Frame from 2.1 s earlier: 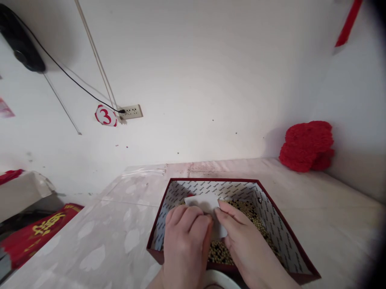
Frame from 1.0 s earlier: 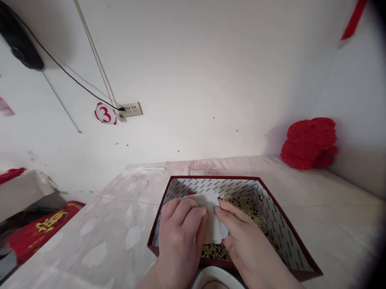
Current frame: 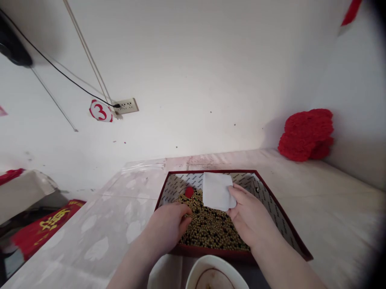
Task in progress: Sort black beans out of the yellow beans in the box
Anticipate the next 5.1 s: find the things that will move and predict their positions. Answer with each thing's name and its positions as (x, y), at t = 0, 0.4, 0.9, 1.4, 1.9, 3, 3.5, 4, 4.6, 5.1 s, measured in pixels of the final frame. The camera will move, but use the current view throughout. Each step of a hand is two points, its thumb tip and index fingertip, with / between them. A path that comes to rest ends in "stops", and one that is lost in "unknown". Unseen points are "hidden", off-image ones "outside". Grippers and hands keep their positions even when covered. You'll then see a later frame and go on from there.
white cloth: (218, 191) (217, 192) (217, 191) (218, 191) (217, 192) (207, 201) (205, 204) (204, 206) (205, 205) (203, 208)
left hand: (188, 217)/(193, 218) (190, 216)/(195, 220) (189, 218)/(193, 224) (188, 230)/(193, 230) (186, 227)/(184, 227) (210, 212)/(214, 219) (200, 207)/(204, 217) (198, 206)/(201, 213) (197, 206)/(200, 212) (196, 206)/(198, 211)
right hand: (225, 185)/(226, 183) (225, 185)/(224, 183) (225, 185)/(225, 181) (226, 185)/(227, 182) (226, 186)/(227, 182) (215, 205)/(216, 196) (209, 205)/(212, 201) (209, 208)/(205, 200) (210, 202)/(210, 199) (211, 215)/(209, 202)

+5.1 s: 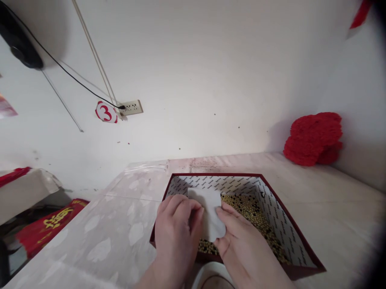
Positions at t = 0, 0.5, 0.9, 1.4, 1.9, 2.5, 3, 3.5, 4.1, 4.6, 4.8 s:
white cloth: (209, 212) (211, 210) (213, 208) (222, 197) (212, 208) (188, 194) (188, 195) (200, 201) (212, 205) (215, 215) (215, 216)
left hand: (201, 210)/(204, 215) (207, 213)/(210, 222) (197, 210)/(200, 217) (216, 277)/(214, 275) (195, 205)/(190, 187) (181, 190)/(182, 183) (182, 194)/(180, 184) (192, 196)/(194, 189) (209, 206)/(208, 218) (212, 210)/(211, 223) (211, 209)/(210, 222)

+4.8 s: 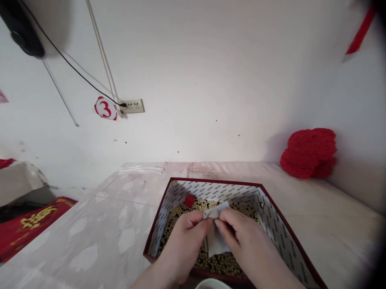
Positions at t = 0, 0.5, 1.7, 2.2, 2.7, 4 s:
white cloth: (217, 226) (216, 227) (211, 223) (214, 230) (211, 225) (223, 237)
left hand: (213, 219)/(211, 233) (213, 217)/(213, 232) (201, 205)/(202, 209) (203, 209)/(205, 209) (201, 207)/(201, 209) (218, 221)/(218, 234)
right hand: (220, 221)/(225, 233) (221, 222)/(224, 233) (236, 257)/(221, 255) (223, 242)/(214, 245) (226, 248)/(219, 247) (226, 229)/(227, 210)

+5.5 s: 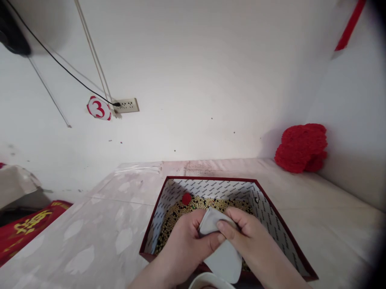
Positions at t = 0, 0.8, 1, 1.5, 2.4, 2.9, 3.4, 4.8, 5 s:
white cloth: (220, 242) (216, 234) (216, 233) (212, 233) (221, 237) (224, 243) (222, 242) (225, 217) (230, 214)
left hand: (228, 235)/(221, 234) (218, 228)/(213, 228) (214, 227)/(213, 227) (210, 218)/(207, 222) (215, 230)/(221, 231) (217, 232)/(219, 238) (216, 223)/(217, 241) (194, 217)/(197, 216) (196, 232)/(197, 230)
right hand: (218, 223)/(224, 234) (220, 224)/(223, 239) (220, 228)/(224, 241) (221, 216)/(217, 226) (218, 231)/(211, 217) (217, 258)/(206, 220) (219, 220)/(207, 220) (231, 206)/(224, 200) (237, 200)/(230, 195)

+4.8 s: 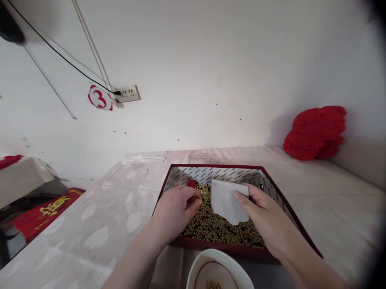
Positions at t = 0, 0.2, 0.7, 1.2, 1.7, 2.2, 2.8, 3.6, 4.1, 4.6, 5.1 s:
white cloth: (229, 201) (234, 198) (241, 195) (242, 194) (226, 207) (222, 219) (221, 218) (222, 219) (223, 220) (225, 219) (227, 216)
left hand: (198, 201)/(201, 200) (200, 215)/(201, 213) (191, 231)/(193, 231) (187, 234)/(189, 234) (202, 204)/(206, 207) (213, 210)/(219, 209) (212, 210)/(216, 210) (211, 209)/(215, 209) (211, 208)/(216, 211) (216, 210)/(222, 207) (218, 213)/(226, 204)
right hand: (236, 191)/(228, 186) (241, 185)/(234, 181) (250, 184)/(241, 181) (251, 184)/(244, 182) (231, 190)/(224, 185) (218, 202)/(209, 196) (222, 199)/(215, 196) (223, 202)/(217, 198) (222, 200)/(215, 196) (224, 199)/(219, 198) (226, 197)/(223, 194)

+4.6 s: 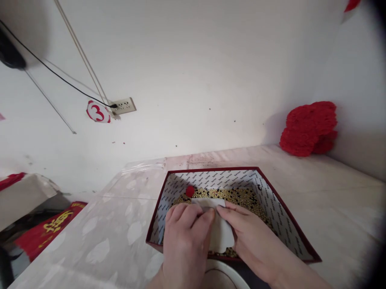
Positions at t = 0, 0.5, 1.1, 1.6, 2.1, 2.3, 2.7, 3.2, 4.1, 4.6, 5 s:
white cloth: (218, 225) (219, 222) (216, 226) (218, 206) (224, 202) (223, 202) (221, 204) (217, 207) (217, 218) stops
left hand: (209, 216)/(216, 212) (212, 219)/(219, 209) (208, 216)/(212, 221) (212, 246)/(216, 261) unknown
right hand: (216, 205)/(212, 203) (219, 202)/(215, 199) (213, 209)/(208, 204) (225, 196)/(224, 191) (232, 192)/(233, 187) (230, 193)/(232, 188) (228, 194)/(228, 188) (222, 194)/(219, 188) (216, 206)/(213, 198) (217, 203)/(215, 199) (217, 201)/(215, 198)

